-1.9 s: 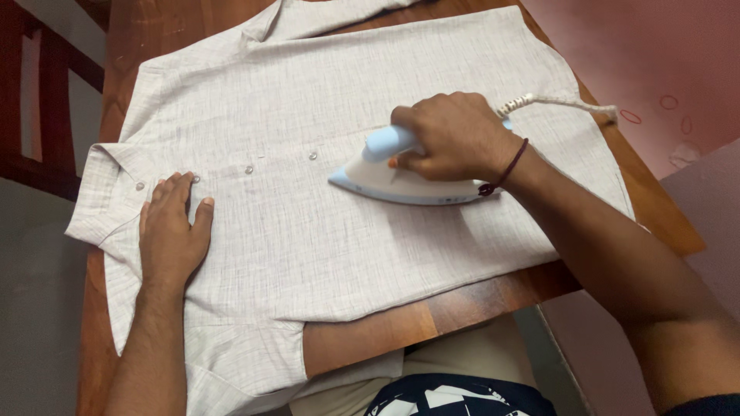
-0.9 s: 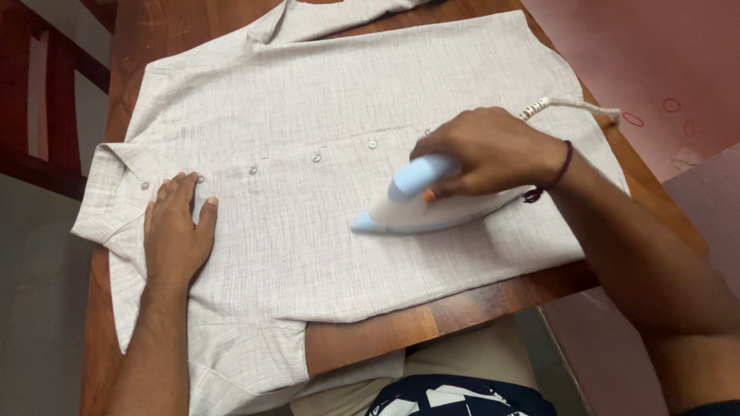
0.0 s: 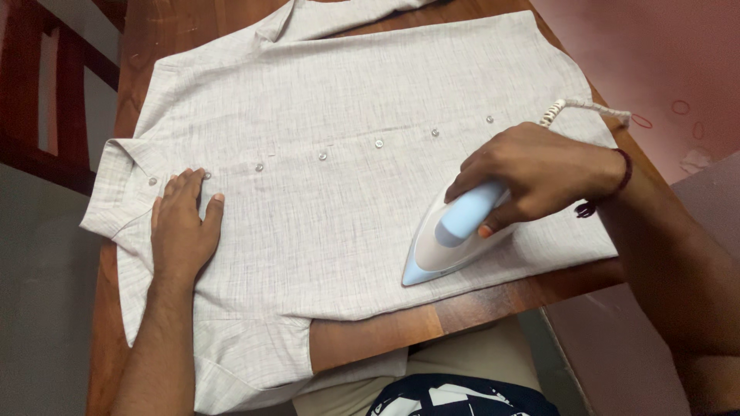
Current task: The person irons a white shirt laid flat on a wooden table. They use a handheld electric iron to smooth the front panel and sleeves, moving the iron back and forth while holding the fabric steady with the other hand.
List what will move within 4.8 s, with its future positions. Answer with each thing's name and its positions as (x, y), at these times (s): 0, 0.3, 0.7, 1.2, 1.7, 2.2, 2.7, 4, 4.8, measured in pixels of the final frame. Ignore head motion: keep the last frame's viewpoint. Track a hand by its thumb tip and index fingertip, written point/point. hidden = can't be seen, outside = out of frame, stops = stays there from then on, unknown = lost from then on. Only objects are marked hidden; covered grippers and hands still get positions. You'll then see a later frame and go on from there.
white and blue electric iron: (472, 224) (473, 188) (484, 162) (501, 212) (503, 163) (513, 178) (527, 198) (547, 171) (562, 188)
right hand: (483, 230)/(448, 198) (463, 191)/(450, 161) (463, 152)/(482, 129) (509, 223)/(481, 185) (487, 150)/(495, 124) (502, 180)/(497, 147) (534, 208)/(514, 167) (543, 173)/(545, 135) (579, 199)/(566, 156)

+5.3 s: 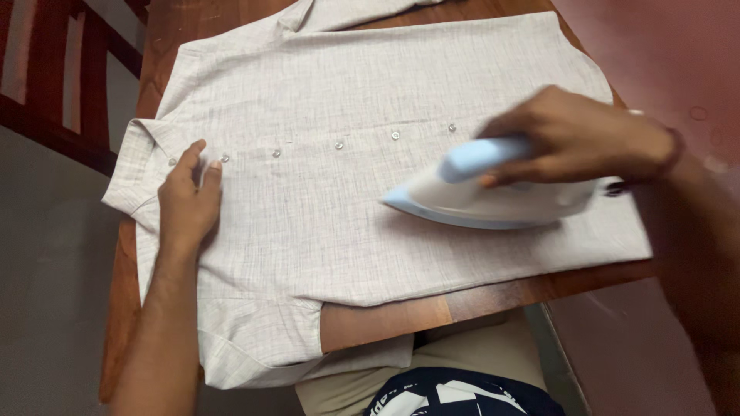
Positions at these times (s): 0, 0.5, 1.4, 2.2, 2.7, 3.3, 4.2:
white and blue electric iron: (491, 185) (282, 198) (269, 233) (280, 239) (299, 208) (315, 221) (358, 220)
left hand: (216, 165)/(202, 144) (180, 172)/(193, 150) (186, 179)/(186, 149) (178, 184)/(199, 162) (184, 185)/(202, 164) (207, 190)/(195, 162) (218, 194)/(196, 160)
right hand: (486, 186)/(477, 153) (241, 196)/(262, 163) (229, 238)/(248, 207) (243, 248)/(261, 215) (253, 206)/(276, 185) (276, 222)/(302, 199) (329, 223)/(349, 195)

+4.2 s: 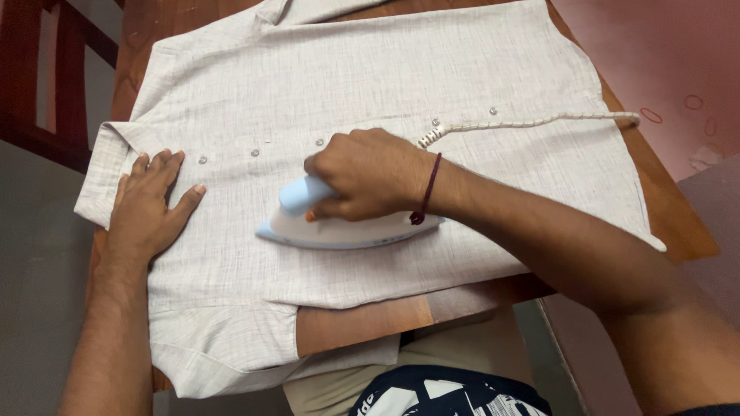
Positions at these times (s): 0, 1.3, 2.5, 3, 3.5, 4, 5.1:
white and blue electric iron: (345, 213) (399, 183) (462, 158) (485, 160) (513, 159) (537, 111) (289, 117)
right hand: (315, 217)/(335, 188) (370, 178)/(395, 157) (433, 142)/(457, 129) (461, 156)/(474, 132) (495, 156)/(503, 125) (534, 107)/(526, 70) (282, 87)/(268, 99)

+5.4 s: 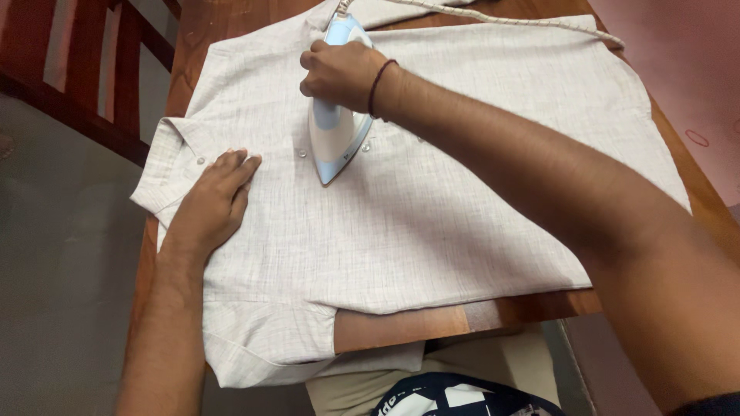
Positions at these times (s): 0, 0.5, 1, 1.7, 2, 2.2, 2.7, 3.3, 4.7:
white and blue electric iron: (338, 106) (337, 105) (339, 105) (335, 102) (343, 103) (340, 101) (342, 101) (303, 99) (298, 100)
left hand: (247, 183)/(257, 156) (245, 184)/(235, 149) (245, 185)/(234, 151) (244, 186)/(234, 152) (244, 187)/(235, 152) (244, 187)/(235, 152) (245, 186)/(233, 152) (230, 180)/(230, 153) (223, 181)/(227, 151)
right hand: (333, 88)/(320, 90) (328, 91)/(319, 85) (330, 89)/(317, 84) (326, 90)/(315, 84) (333, 88)/(318, 85) (332, 88)/(319, 84) (331, 87)/(320, 85) (297, 74)/(284, 66) (282, 86)/(274, 82)

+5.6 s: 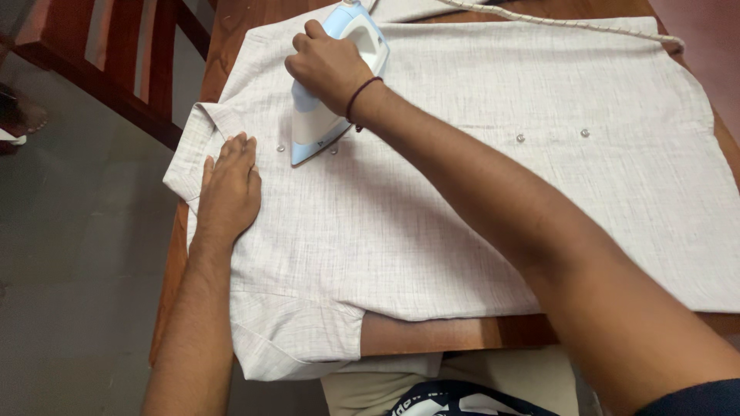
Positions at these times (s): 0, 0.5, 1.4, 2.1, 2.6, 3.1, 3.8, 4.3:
white and blue electric iron: (330, 90) (334, 90) (291, 89) (290, 87) (291, 86) (314, 77) (324, 99) (325, 94)
left hand: (253, 168)/(252, 140) (232, 167)/(220, 144) (231, 169)/(224, 143) (229, 170)/(233, 154) stops
right hand: (316, 77)/(307, 72) (322, 78)/(308, 68) (278, 79)/(265, 72) (274, 77)/(264, 72) (270, 70)/(263, 68) (295, 60)/(286, 57) (310, 78)/(292, 73) (306, 81)/(295, 74)

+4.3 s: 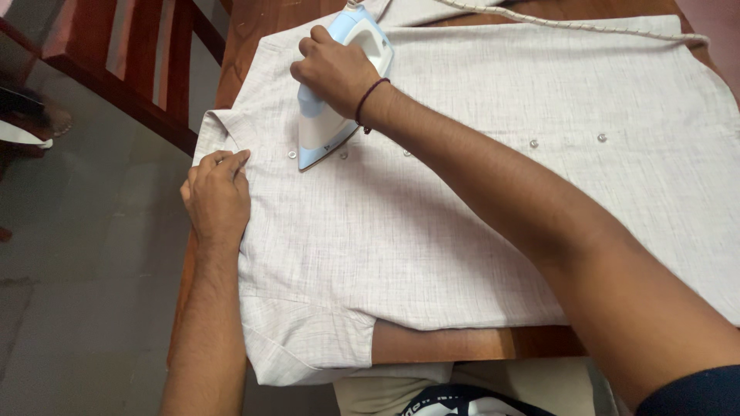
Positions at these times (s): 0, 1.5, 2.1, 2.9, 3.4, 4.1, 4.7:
white and blue electric iron: (338, 95) (382, 96) (377, 95) (386, 94) (377, 87) (401, 73) (420, 84)
left hand: (241, 174)/(247, 158) (237, 173)/(243, 159) (247, 165)/(251, 150) (326, 182)/(323, 142) stops
right hand: (320, 82)/(309, 76) (377, 71)/(361, 73) (365, 74)/(356, 70) (371, 75)/(361, 75) (363, 71)/(352, 65) (399, 55)/(386, 57) (419, 69)/(402, 69)

